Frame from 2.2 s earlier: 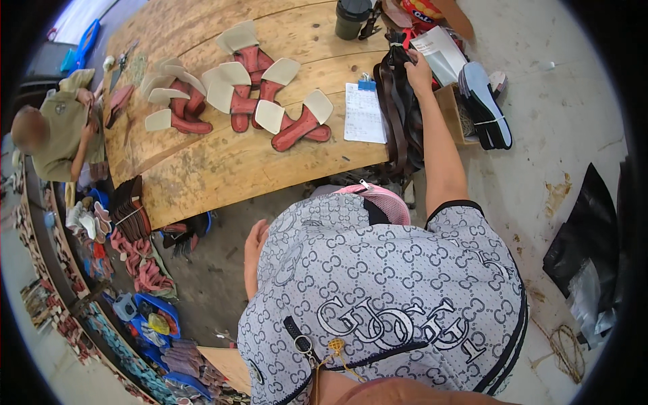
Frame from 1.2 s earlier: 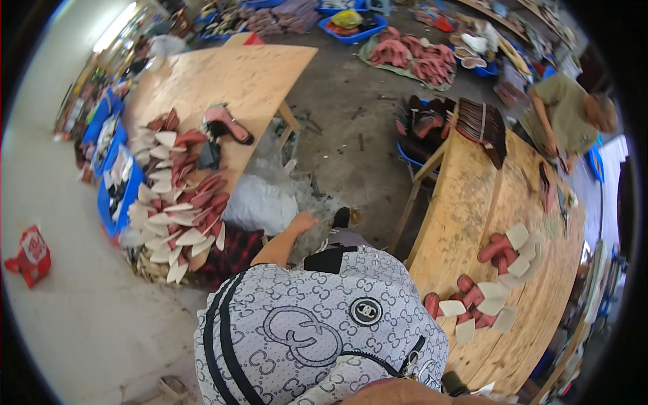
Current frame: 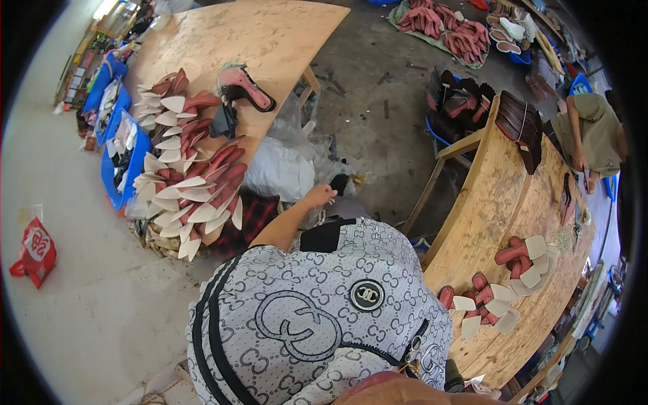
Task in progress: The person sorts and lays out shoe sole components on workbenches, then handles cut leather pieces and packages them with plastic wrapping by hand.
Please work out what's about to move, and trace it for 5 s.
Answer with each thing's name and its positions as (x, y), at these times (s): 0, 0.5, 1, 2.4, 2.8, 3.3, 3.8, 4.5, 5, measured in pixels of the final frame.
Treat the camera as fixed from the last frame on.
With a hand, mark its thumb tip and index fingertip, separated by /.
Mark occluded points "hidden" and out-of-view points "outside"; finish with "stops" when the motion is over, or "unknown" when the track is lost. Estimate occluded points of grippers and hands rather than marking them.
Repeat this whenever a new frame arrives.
stack of pink insoles with grey toe covers: (244, 87) (244, 87) (255, 99) (455, 112) (535, 191) (543, 184) (538, 186) (542, 199) (529, 183)
left hand: (337, 194)/(331, 197) (257, 113)/(269, 121) (235, 119)/(255, 111) (454, 93)/(460, 120) (528, 174)/(517, 189) (520, 168)/(500, 178) (521, 152)/(500, 159) (527, 167)/(535, 178) (462, 203)/(466, 218)
right hand: (427, 299)/(424, 301) (421, 289)/(419, 293) (315, 103)/(325, 94) (410, 115)/(445, 139) (504, 170)/(509, 195) (510, 165)/(514, 199) (512, 157)/(506, 189) (497, 159)/(497, 179) (440, 216)/(433, 219)

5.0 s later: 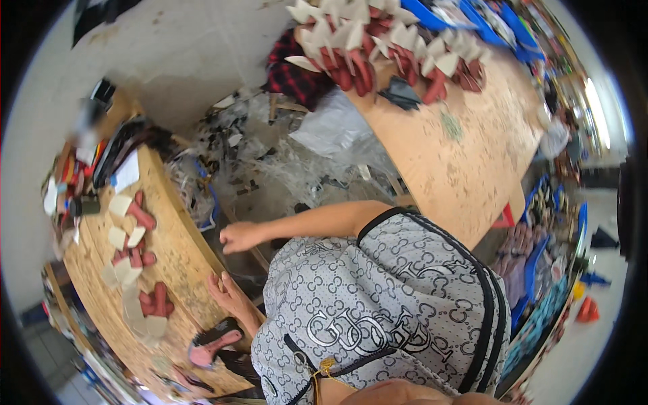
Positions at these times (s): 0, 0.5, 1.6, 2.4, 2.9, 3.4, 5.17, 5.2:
stack of dark grey leather pieces: (400, 94) (400, 94) (392, 107) (388, 105) (390, 109) (404, 89) (195, 90) (192, 87)
left hand: (225, 277)/(213, 274) (213, 211)/(205, 202) (273, 179)/(264, 170) (286, 161)/(280, 149) (287, 166)/(285, 151) (349, 108)/(344, 78) (188, 86)/(199, 81) (181, 85)/(194, 81)
right hand: (226, 252)/(227, 245) (381, 151)/(377, 157) (392, 111)/(408, 109) (386, 109)/(391, 112) (390, 111)/(394, 112) (403, 110)/(418, 93) (204, 63)/(210, 47) (204, 52)/(209, 39)

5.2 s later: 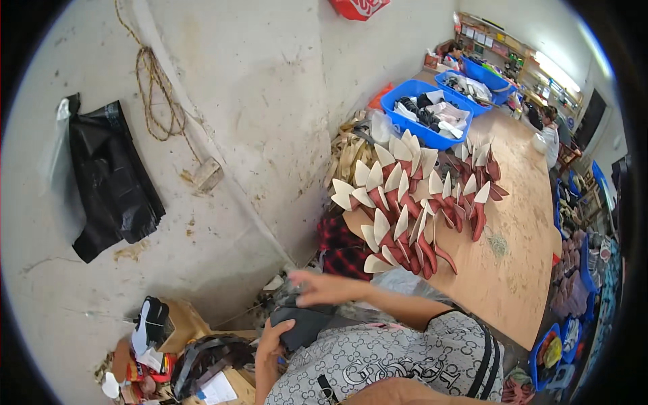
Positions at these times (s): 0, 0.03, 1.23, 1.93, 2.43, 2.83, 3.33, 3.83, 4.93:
stack of dark grey leather pieces: (302, 324) (296, 321) (403, 202) (485, 254) (474, 243) (469, 244) (471, 241) (404, 230) (317, 399)
single grey leather toe piece: hidden hidden hidden hidden outside outside outside (442, 173) (390, 394)
brown leather strap: hidden hidden hidden hidden hidden hidden hidden (432, 197) (365, 400)
left hand: (293, 323)/(293, 307) (285, 323)/(287, 308) (366, 27)/(369, 26) outside outside outside outside (429, 156)/(433, 160) (406, 397)/(408, 396)
right hand: (305, 300)/(295, 273) (299, 288)/(291, 264) (414, 205)/(412, 202) (495, 264)/(493, 266) (483, 247)/(476, 254) (480, 245)/(472, 256) (480, 248)/(474, 249) (397, 244)/(426, 237) (296, 400)/outside

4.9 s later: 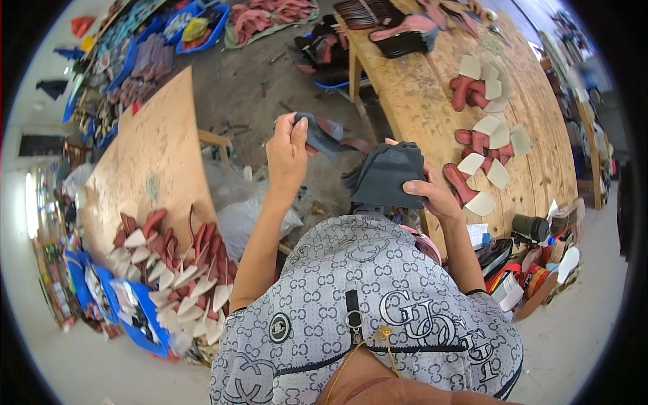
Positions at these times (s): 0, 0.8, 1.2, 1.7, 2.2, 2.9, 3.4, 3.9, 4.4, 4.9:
stack of dark grey leather pieces: (388, 176) (386, 163) (312, 179) (308, 143) (413, 189) (452, 131) (451, 119) (452, 135) (438, 135) (424, 147)
single grey leather toe piece: (318, 135) (412, 109) (337, 110) (296, 110) (364, 31) (418, 79) hidden hidden hidden hidden
brown leather strap: (349, 142) (341, 132) (335, 126) (369, 134) (399, 142) (433, 115) stops
left hand: (305, 121)/(304, 119) (412, 106)/(417, 102) (343, 113)/(334, 115) (296, 93)/(298, 96) (346, 17)/(347, 24) (413, 65)/(420, 70) (461, 95)/(463, 104) (463, 112)/(467, 110) (451, 120)/(459, 104) (417, 137)/(431, 145)
right hand: (407, 189)/(391, 158) (396, 193)/(397, 124) (341, 195)/(307, 151) (337, 146)/(309, 118) (423, 210)/(428, 177) (464, 138)/(455, 140) (462, 133)/(454, 136) (463, 151)/(453, 149) (450, 147)/(442, 143) (448, 162)/(433, 157)

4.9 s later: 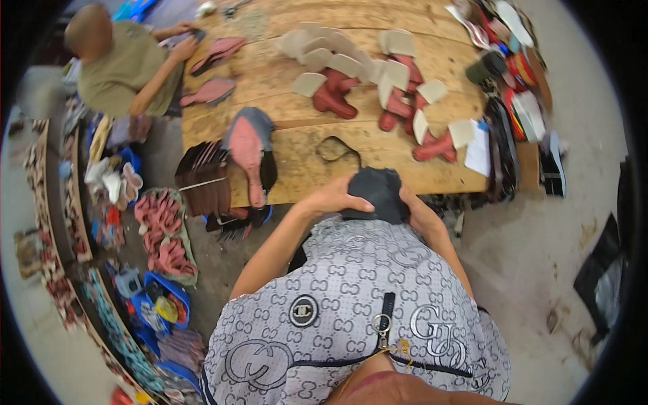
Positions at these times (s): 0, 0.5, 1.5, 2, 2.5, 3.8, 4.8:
stack of dark grey leather pieces: (376, 194) (357, 199) (350, 245) (341, 260) (311, 298) (307, 315) (195, 321)
left hand: (370, 209)/(370, 177) (348, 211)/(356, 175) (350, 255)/(344, 241) (340, 267)/(340, 256) (307, 302)/(309, 296) (301, 320)/(303, 312) (192, 325)/(196, 319)
right hand: (402, 184)/(383, 179) (367, 193)/(361, 182) (350, 163)/(351, 171) (359, 177)/(362, 181) (421, 207)/(424, 202) (389, 185)/(391, 185) (285, 230)/(291, 229)

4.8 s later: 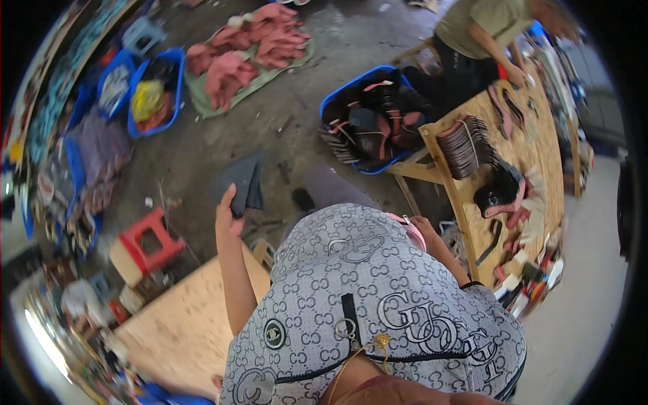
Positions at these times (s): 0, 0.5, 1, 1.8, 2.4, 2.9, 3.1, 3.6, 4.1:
stack of dark grey leather pieces: (241, 183) (226, 100) outside outside outside outside outside (539, 19) (522, 19)
left hand: (236, 186)/(240, 180) (219, 102)/(222, 102) outside outside outside outside outside (542, 20)/(538, 21) (526, 18)/(520, 18)
right hand: (412, 220)/(410, 222) (376, 135)/(374, 141) (382, 64)/(377, 67) (404, 86)/(396, 90) (445, 62)/(436, 63) (485, 30)/(480, 29) (470, 23)/(466, 20) (504, 42)/(498, 40) (495, 60)/(492, 64)

